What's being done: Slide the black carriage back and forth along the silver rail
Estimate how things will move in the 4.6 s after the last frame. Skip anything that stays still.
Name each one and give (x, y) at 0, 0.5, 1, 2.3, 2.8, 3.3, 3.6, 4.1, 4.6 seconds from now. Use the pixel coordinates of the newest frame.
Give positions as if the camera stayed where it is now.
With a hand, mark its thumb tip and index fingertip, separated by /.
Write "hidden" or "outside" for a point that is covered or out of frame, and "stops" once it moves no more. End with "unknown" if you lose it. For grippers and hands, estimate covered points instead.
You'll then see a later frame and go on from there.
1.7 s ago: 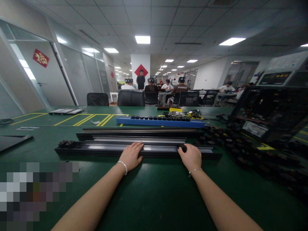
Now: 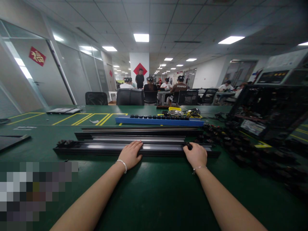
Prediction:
small black carriage: (189, 147) (192, 146) (194, 146) (197, 147) (199, 146) (201, 146) (203, 146) (205, 146) (208, 146)
right hand: (187, 146)/(188, 145) (189, 146)/(190, 145) (191, 146)/(192, 146) (194, 146)/(196, 146) (196, 146)/(198, 145) (199, 146)/(201, 145) (200, 146)/(203, 145) (203, 147)/(206, 145) (205, 146)/(208, 145)

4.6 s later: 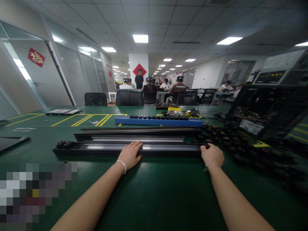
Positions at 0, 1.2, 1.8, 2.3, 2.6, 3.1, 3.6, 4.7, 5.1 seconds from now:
small black carriage: (207, 146) (212, 147) (217, 147) (220, 147) (222, 148) (231, 150) (233, 151) hidden hidden
left hand: (140, 156)/(143, 144) (140, 155)/(142, 144) (140, 156)/(143, 144) (140, 156)/(142, 144) (140, 156)/(143, 144) (140, 155)/(142, 144) (140, 155)/(142, 143) (82, 140)/(75, 137) unknown
right hand: (204, 146)/(207, 145) (210, 147)/(212, 145) (214, 146)/(217, 145) (217, 147)/(219, 145) (219, 147)/(221, 146) (226, 149)/(229, 147) (230, 154)/(230, 149) (200, 147)/(196, 143) (201, 148)/(197, 143)

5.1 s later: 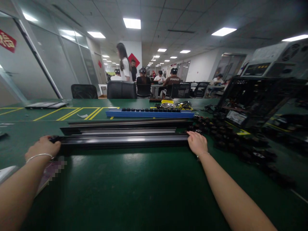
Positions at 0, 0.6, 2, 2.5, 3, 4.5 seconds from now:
small black carriage: hidden (54, 139) hidden hidden (64, 138) hidden

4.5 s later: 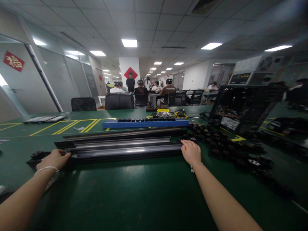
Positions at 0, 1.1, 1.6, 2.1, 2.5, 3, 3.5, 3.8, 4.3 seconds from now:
small black carriage: hidden (68, 153) (69, 152) (71, 152) (71, 152) (72, 152) (74, 152) (77, 151) (80, 151)

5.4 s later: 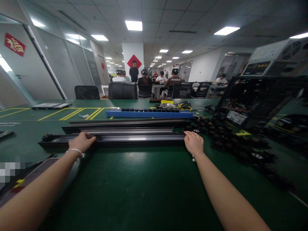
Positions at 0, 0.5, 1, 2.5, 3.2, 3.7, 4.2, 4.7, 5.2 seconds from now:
small black carriage: (90, 136) (90, 136) (92, 136) (98, 137) (101, 137) (106, 137) (106, 136) (109, 137) (111, 136)
left hand: (96, 136)/(89, 136) (96, 136)/(89, 136) (98, 136)/(91, 136) (104, 136)/(98, 137) (106, 136)/(100, 137) (110, 137)/(105, 137) (110, 136)/(105, 137) (113, 137)/(108, 138) (114, 137)/(110, 137)

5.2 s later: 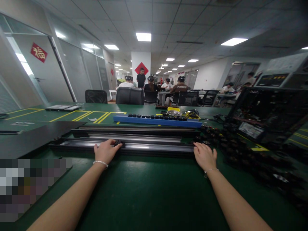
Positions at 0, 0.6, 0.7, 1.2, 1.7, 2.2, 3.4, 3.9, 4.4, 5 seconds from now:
small black carriage: (117, 143) (119, 143) (120, 143) (121, 143) (123, 143) (124, 143) (129, 144) (129, 144) (132, 145) (134, 145)
left hand: (121, 144)/(116, 144) (122, 144)/(118, 143) (122, 144)/(118, 143) (122, 144)/(119, 143) (124, 144)/(121, 143) (124, 145)/(121, 143) (125, 146)/(126, 145) (124, 146)/(127, 144) (125, 147)/(129, 145) (127, 148)/(131, 145)

